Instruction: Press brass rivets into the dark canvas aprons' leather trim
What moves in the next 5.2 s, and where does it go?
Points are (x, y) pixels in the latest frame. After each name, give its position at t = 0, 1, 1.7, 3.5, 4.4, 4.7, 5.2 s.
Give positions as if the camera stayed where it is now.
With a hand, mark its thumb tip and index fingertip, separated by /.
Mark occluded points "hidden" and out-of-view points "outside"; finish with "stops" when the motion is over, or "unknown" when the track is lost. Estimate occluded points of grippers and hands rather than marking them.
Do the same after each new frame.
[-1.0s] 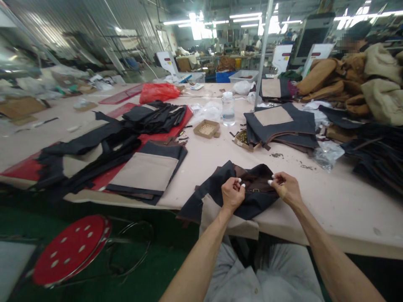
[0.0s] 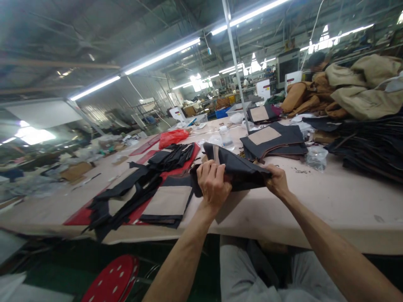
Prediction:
dark canvas apron with brown lining and beige pocket: (230, 174) (249, 190) (250, 189) (244, 192) (239, 205) (242, 205) (241, 203)
left hand: (225, 175)/(226, 168) (229, 187)/(232, 187) (246, 203)/(250, 201) unknown
right hand: (264, 175)/(260, 171) (264, 173)/(264, 175) (256, 219)/(257, 195) (271, 205)/(268, 200) (272, 209)/(265, 199) (276, 207)/(270, 201) (275, 206)/(271, 202)

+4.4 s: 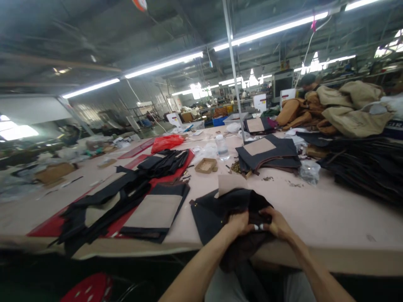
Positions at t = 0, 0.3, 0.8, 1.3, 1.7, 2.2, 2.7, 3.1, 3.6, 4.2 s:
left hand: (256, 226)/(249, 207) (257, 223)/(257, 212) (256, 219)/(258, 214) (255, 219)/(258, 213) (256, 214)/(258, 211) (260, 219)/(258, 216) (259, 217)/(257, 213) (257, 216)/(256, 213) (255, 214)/(253, 210) (256, 214)/(253, 210)
right hand: (266, 223)/(260, 212) (271, 222)/(264, 215) (270, 220)/(265, 216) (270, 219)/(263, 213) (267, 217)/(262, 213) (267, 217)/(263, 216) (268, 216)/(265, 214) (267, 216)/(265, 214) (281, 178)/(279, 176) (274, 174)/(275, 173)

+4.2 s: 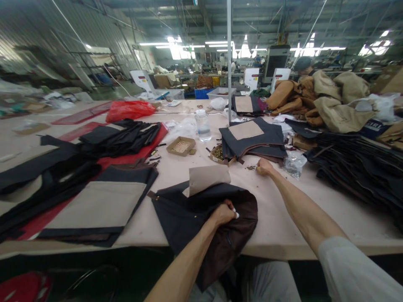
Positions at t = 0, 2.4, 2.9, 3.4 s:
left hand: (235, 217)/(233, 211) (232, 223)/(234, 219) (232, 219)/(234, 217) unknown
right hand: (259, 170)/(259, 169) (243, 222)/(245, 217) (245, 222)/(245, 216) (283, 177)/(280, 174)

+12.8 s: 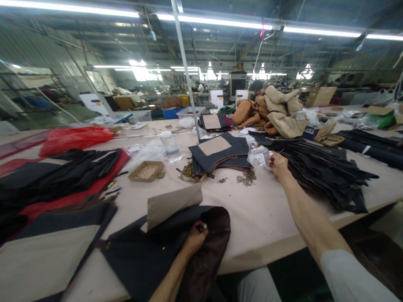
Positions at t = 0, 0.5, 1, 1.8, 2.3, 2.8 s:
dark canvas apron with brown lining and beige pocket: (170, 247) (182, 250) (176, 260) (178, 264) (176, 272) (175, 268)
clear plastic bag of brass hardware: (260, 158) (235, 181) stops
left hand: (205, 229)/(205, 227) (208, 236)/(208, 232) (205, 239)/(206, 234) (206, 245)/(206, 240) (214, 248)/(213, 241) (211, 240)/(212, 239)
right hand: (270, 154)/(271, 153) (252, 190)/(251, 188) (254, 190)/(253, 188) (230, 221)/(228, 216) (216, 249)/(212, 242) (218, 245)/(216, 238)

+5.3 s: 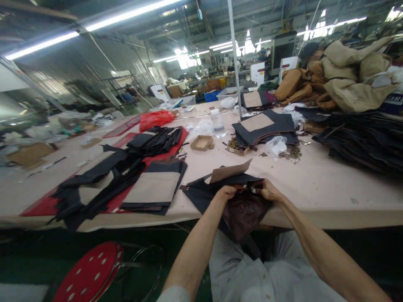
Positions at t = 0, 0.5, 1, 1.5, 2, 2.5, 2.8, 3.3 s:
right hand: (256, 191)/(252, 190) (258, 191)/(252, 189) (263, 192)/(260, 191) (265, 193)/(262, 190) stops

